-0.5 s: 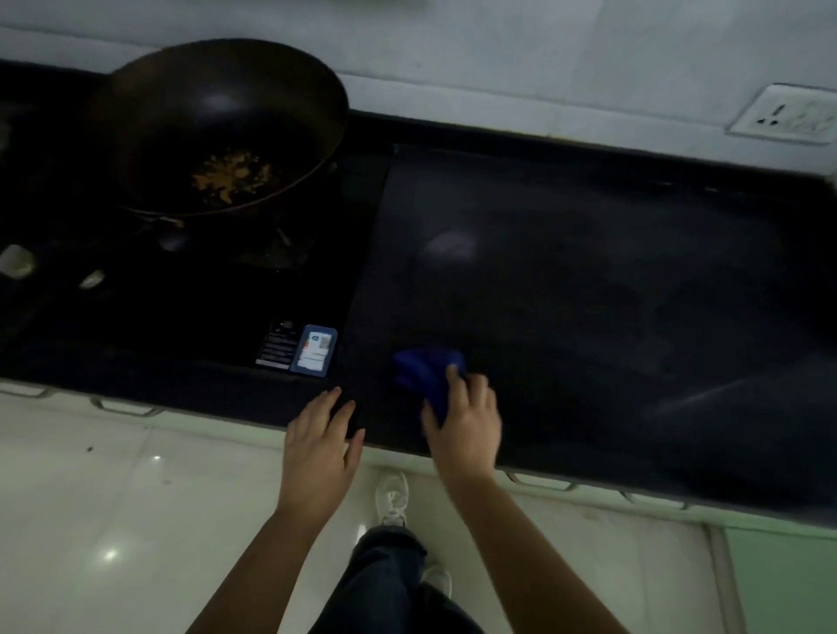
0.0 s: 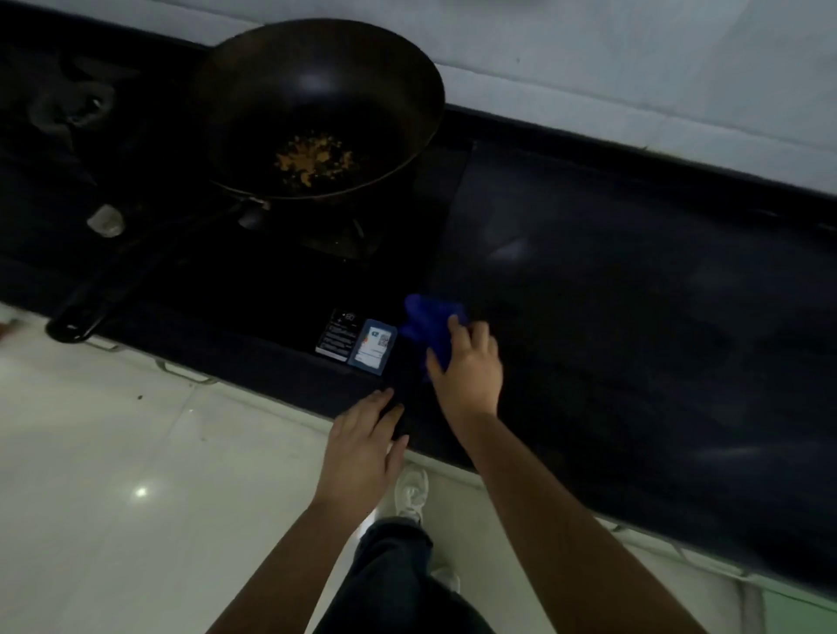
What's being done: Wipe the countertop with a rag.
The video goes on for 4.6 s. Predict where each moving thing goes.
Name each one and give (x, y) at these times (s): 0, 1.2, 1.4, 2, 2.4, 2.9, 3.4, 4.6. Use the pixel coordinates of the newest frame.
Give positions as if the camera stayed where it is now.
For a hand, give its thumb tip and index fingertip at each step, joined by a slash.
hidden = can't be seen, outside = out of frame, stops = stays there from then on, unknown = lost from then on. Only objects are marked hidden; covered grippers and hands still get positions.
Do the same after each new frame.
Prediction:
blue rag: (433, 325) (763, 413) (735, 437) (586, 479) outside (27, 504) outside outside
left hand: (405, 428)/(397, 412) (625, 420)/(592, 401) (680, 447)/(634, 417) (429, 543)/(415, 509) outside outside outside outside
right hand: (433, 352)/(457, 318) (752, 448)/(792, 420) (740, 460)/(771, 426) (586, 491)/(606, 446) outside/(179, 625) (2, 510)/(40, 484) outside outside

